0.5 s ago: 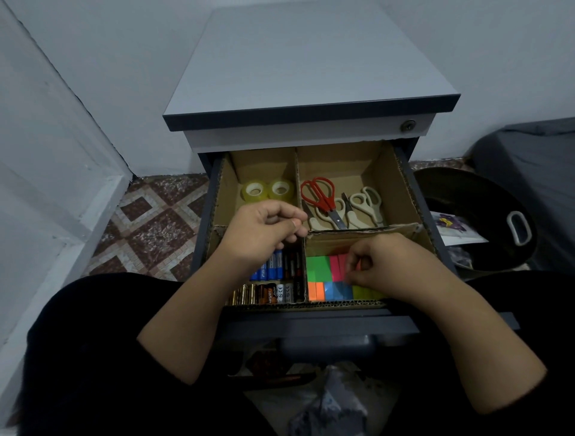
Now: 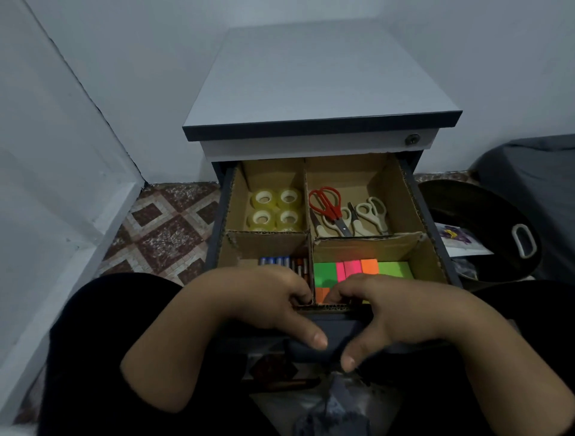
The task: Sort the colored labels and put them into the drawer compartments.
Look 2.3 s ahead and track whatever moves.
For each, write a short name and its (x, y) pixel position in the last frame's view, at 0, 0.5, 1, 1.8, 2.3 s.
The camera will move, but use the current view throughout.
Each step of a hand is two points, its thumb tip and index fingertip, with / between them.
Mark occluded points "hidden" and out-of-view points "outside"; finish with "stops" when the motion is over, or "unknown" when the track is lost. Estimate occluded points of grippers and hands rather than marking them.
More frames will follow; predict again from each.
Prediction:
gray drawer with cardboard compartments: (323, 252) (321, 252) (322, 245) (319, 208) (316, 188)
left hand: (326, 346)/(315, 311) (320, 364)/(306, 321) (317, 340)/(312, 307) (303, 234)/(300, 215) (293, 215)/(295, 199)
right hand: (341, 370)/(324, 314) (338, 371)/(328, 322) (336, 341)/(319, 293) (327, 237)/(324, 224) (331, 209)/(323, 191)

